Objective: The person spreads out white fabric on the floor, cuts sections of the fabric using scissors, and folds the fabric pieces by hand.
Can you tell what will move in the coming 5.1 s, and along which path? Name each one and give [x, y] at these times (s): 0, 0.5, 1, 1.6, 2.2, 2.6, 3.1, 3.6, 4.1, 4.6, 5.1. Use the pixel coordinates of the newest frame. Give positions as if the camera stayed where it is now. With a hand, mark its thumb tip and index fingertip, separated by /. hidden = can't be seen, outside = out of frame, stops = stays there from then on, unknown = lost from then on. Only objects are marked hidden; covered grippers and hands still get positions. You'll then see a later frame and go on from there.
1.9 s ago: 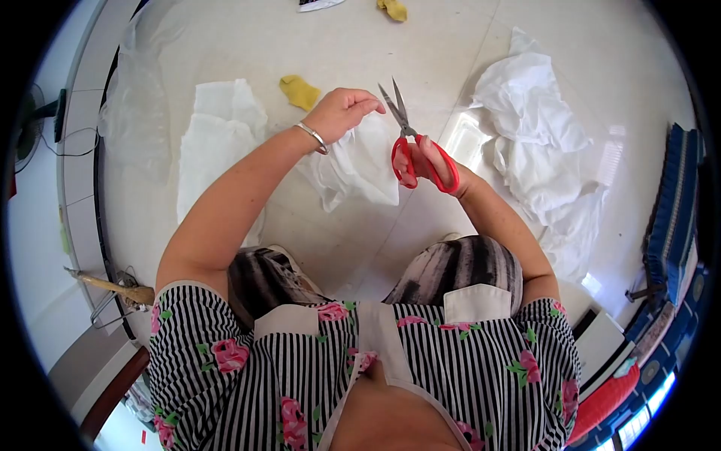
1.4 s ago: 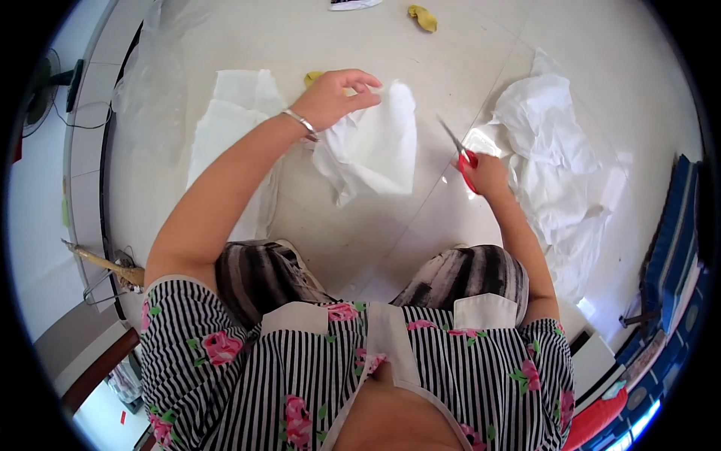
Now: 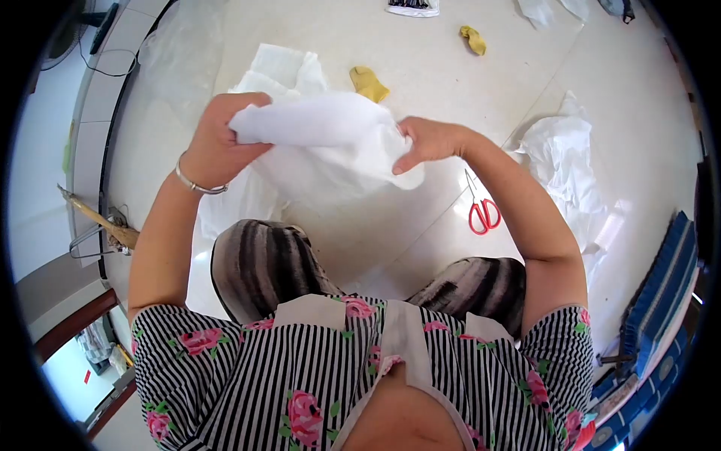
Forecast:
white fabric piece: [329, 138] [337, 112] [387, 128] [337, 118] [188, 118] [198, 181] [273, 107] stops
white fabric piece: [560, 149] [560, 149] [560, 149] [560, 149] [560, 149] [560, 149] [560, 149] [568, 155] [570, 91] [514, 160] [458, 132]
left hand: [272, 132]/[269, 118] [264, 164]/[264, 136] [373, 158]/[379, 141] [240, 89]/[236, 86] [73, 162]/[68, 162] [223, 255]/[220, 250] [292, 248]/[289, 245] [303, 124]/[304, 116] [511, 104]/[498, 75] [467, 166]/[498, 164] [361, 80]/[368, 71]
right hand: [397, 163]/[378, 131] [448, 128]/[438, 121] [434, 133]/[427, 128] [480, 88]/[474, 92] outside [322, 66]/[311, 70] [532, 105]/[533, 95] [546, 188]/[568, 182] [583, 117]/[578, 103] [546, 101]/[515, 80] [557, 92]/[546, 91]

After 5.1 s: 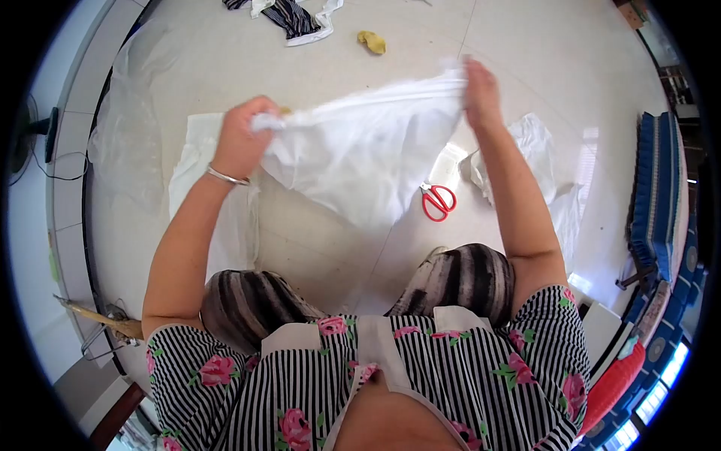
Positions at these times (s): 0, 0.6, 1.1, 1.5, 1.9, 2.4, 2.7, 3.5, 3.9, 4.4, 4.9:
white fabric piece: [366, 147] [325, 175] [315, 151] [331, 135] [391, 157] [420, 145] [427, 145] [217, 105] [185, 240] [231, 228] [231, 228]
left hand: [271, 133]/[273, 122] [262, 145]/[251, 140] [261, 109]/[273, 106] [282, 91]/[297, 86] [276, 140]/[283, 143] [388, 215]/[395, 172] [372, 197]/[373, 185] [41, 251]/[38, 247] [204, 355]/[200, 354] [270, 296]/[263, 291] [212, 223]/[201, 223]
right hand: [466, 63]/[457, 67] [410, 230]/[384, 176] [365, 240]/[341, 202] [375, 172]/[378, 167] [492, 96]/[477, 96] [481, 89]/[464, 88] [508, 84]/[488, 82] outside [222, 143]/[227, 144] [393, 91]/[396, 83] [539, 219]/[559, 197]

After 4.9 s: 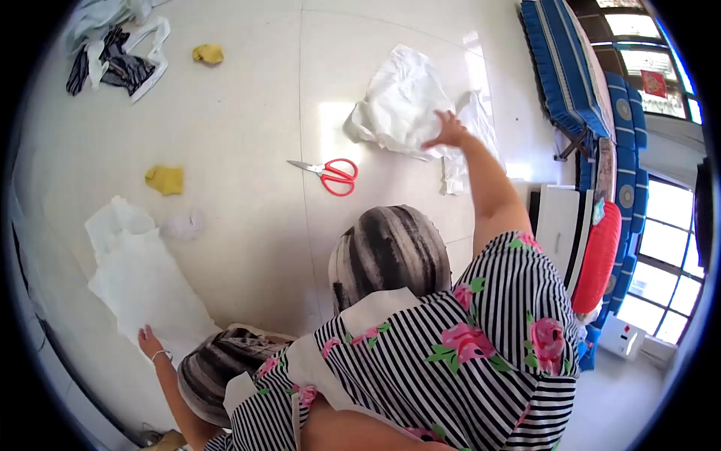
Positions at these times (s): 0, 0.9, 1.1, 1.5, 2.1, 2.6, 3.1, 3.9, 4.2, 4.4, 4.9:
white fabric piece: [400, 104] [220, 114] [175, 189] [161, 228] [142, 176] [74, 353] [144, 309] [119, 286] stops
white fabric piece: [473, 130] [473, 130] [473, 130] [473, 130] [473, 130] [473, 130] [473, 130] [238, 184] [259, 122] [316, 37] [318, 4]
left hand: [145, 322]/[140, 325] [120, 162]/[121, 149] [115, 208]/[120, 194] [87, 278]/[87, 256] [73, 290]/[66, 278] outside [233, 394]/[217, 386] [186, 311]/[159, 298] [188, 299]/[173, 280] [184, 299]/[176, 282] [185, 283]/[166, 257]
right hand: [425, 148]/[439, 112] [256, 54]/[249, 45] [268, 95]/[235, 70] [194, 151]/[184, 143] [258, 24]/[266, 35] [40, 213]/[33, 224] [146, 211]/[137, 213] [244, 150]/[252, 139] [253, 51]/[252, 52] outside outside

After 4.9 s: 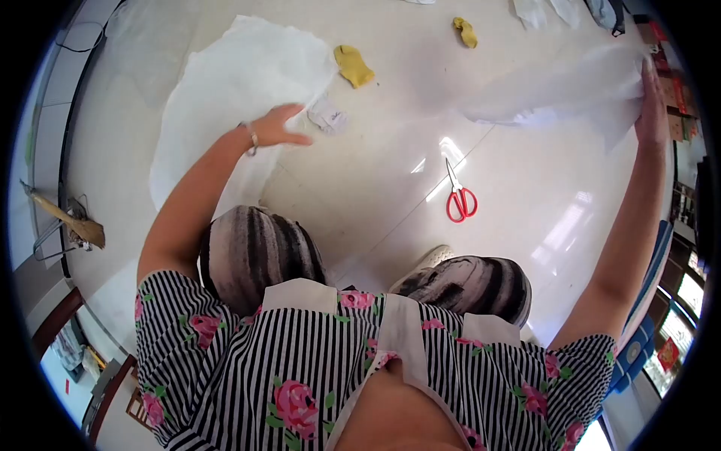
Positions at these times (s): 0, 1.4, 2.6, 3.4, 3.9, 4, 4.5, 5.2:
red-handled scissors: [457, 194] [453, 189] [440, 196] [462, 202] stops
white fabric piece: [575, 92] [441, 95] [501, 87] [482, 72] [437, 54] [424, 36] [88, 83] [218, 40]
left hand: [306, 146]/[302, 106] [386, 123]/[375, 124] [502, 66]/[450, 37] [461, 33]/[453, 43] [406, 25]/[397, 35] outside/[341, 9] [46, 259]/[54, 238] [210, 215]/[198, 216]
right hand: [647, 64]/[635, 53] [444, 197]/[444, 195] [436, 205]/[444, 198] [526, 113]/[513, 106] [482, 84]/[475, 89] [513, 73]/[507, 77] outside [481, 188]/[487, 168]

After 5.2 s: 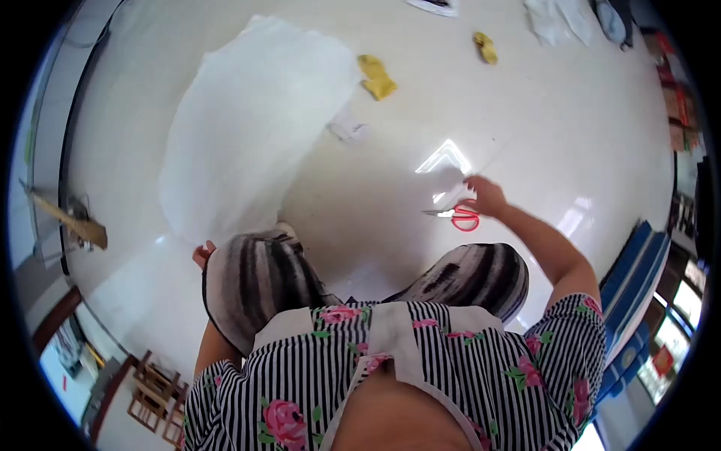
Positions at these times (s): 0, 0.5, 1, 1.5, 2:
red-handled scissors: [455, 214] [459, 193] [386, 167] [526, 134] [534, 116]
yellow sock: [376, 77] [376, 77] [376, 77] [507, 68] [527, 71]
pale white sock: [348, 127] [348, 127] [348, 127] [532, 113] [565, 115]
left hand: [216, 236]/[205, 236] [265, 174]/[277, 149] [272, 150]/[253, 115] [303, 159]/[285, 123] [308, 163]/[291, 128]
right hand: [462, 202]/[467, 183] [457, 209]/[469, 197] [399, 193]/[393, 173] [522, 151]/[519, 162] [528, 143]/[531, 146]

